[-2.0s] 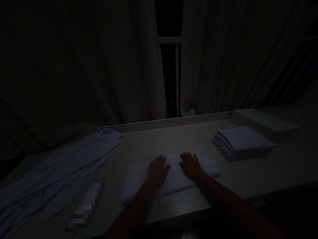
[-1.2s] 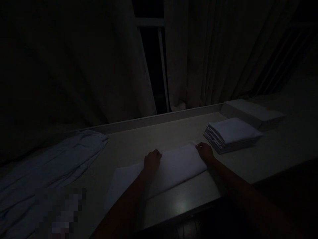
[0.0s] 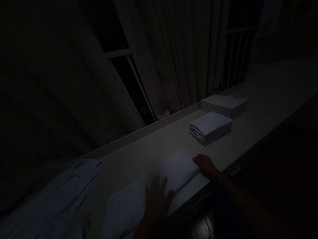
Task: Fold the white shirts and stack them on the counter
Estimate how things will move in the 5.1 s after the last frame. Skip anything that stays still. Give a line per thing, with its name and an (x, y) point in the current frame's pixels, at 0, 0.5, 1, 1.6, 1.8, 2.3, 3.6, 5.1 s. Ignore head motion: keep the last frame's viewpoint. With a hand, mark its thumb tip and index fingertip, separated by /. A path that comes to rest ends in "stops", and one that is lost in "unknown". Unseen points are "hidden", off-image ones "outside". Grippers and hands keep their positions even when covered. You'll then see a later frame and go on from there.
left hand: (170, 192)/(166, 179) (170, 186)/(166, 174) (171, 186)/(166, 174) (171, 186)/(166, 173) (172, 188)/(166, 175) (172, 190)/(165, 175) (137, 188)/(131, 183) (119, 229)/(118, 236)
right hand: (194, 158)/(195, 162) (189, 161)/(187, 157) (173, 185)/(174, 168) (179, 166)/(182, 154) (179, 162)/(183, 152) (172, 176)/(169, 163) (165, 175)/(164, 165) (166, 175)/(164, 165)

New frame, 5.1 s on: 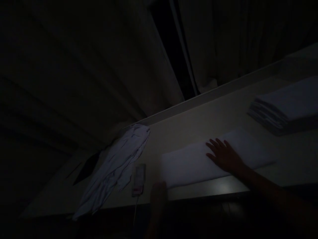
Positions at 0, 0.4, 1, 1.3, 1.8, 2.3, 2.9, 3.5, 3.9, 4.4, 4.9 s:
left hand: (165, 181)/(165, 184) (170, 179)/(162, 180) (172, 182)/(168, 175) (210, 183)/(199, 164) (178, 173)/(167, 163) (206, 164)/(198, 150) (175, 160)/(167, 154) (174, 164)/(165, 157) (173, 165)/(165, 157) (173, 164)/(166, 157) (197, 168)/(195, 157)
right hand: (209, 154)/(206, 143) (208, 155)/(207, 144) (208, 155)/(206, 144) (208, 154)/(206, 143) (208, 155)/(206, 144) (207, 154)/(205, 143) (205, 153)/(204, 143) (187, 157)/(188, 146) (203, 166)/(198, 150) (234, 145)/(231, 134) (201, 165)/(196, 153)

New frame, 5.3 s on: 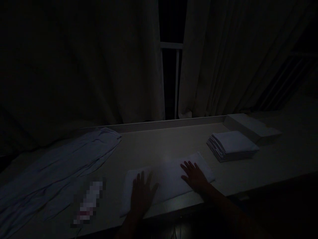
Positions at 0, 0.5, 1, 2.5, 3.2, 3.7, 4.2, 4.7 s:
left hand: (156, 185)/(151, 172) (143, 181)/(137, 172) (144, 186)/(136, 176) (138, 232)/(138, 211) (138, 231)/(136, 213) unknown
right hand: (183, 177)/(182, 165) (193, 166)/(193, 158) (197, 173)/(196, 163) (116, 219)/(121, 199) (116, 195)/(124, 178) (121, 234)/(122, 211) (164, 210)/(160, 188) (194, 186)/(190, 172)

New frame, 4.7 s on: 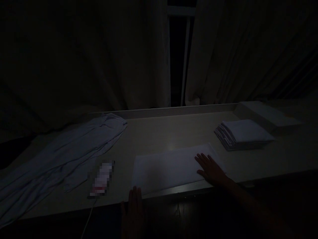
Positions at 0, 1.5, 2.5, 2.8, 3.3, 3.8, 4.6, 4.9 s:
white shirt: (176, 169) (168, 162) (170, 166) stops
left hand: (144, 207)/(141, 190) (212, 198)/(213, 178) (216, 183)/(216, 166) (218, 185)/(218, 165) (207, 179)/(207, 167) (171, 158)/(169, 150) (165, 151)/(164, 150) (164, 152)/(164, 153)
right hand: (199, 172)/(196, 158) (209, 167)/(211, 158) (197, 166)/(200, 157) (196, 159)/(202, 151) (197, 157)/(201, 149) (195, 153)/(196, 144) (182, 151)/(182, 148) (180, 153)/(178, 149)

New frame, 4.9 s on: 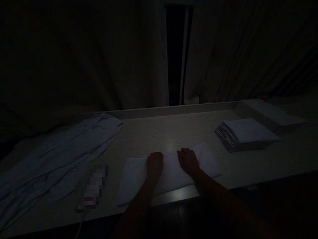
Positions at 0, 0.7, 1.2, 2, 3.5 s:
left hand: (163, 155)/(162, 156) (139, 168)/(138, 158) (138, 169)/(137, 159) (138, 169)/(137, 158) (146, 179)/(140, 169)
right hand: (180, 156)/(177, 152) (180, 156)/(177, 151) (146, 182)/(146, 165) (201, 165)/(200, 154) (200, 163)/(202, 151)

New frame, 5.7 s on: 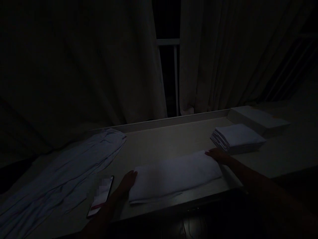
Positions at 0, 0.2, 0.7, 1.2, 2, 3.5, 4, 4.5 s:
white shirt: (174, 176) (177, 176) (178, 174) (183, 171) (185, 169) hidden (170, 177) (169, 177)
left hand: (140, 168)/(139, 172) (140, 174)/(139, 176) (142, 186)/(135, 176) (191, 177)/(187, 161) (199, 176)/(191, 159) unknown
right hand: (204, 151)/(209, 155) (205, 155)/(211, 160) (215, 162)/(219, 163) unknown

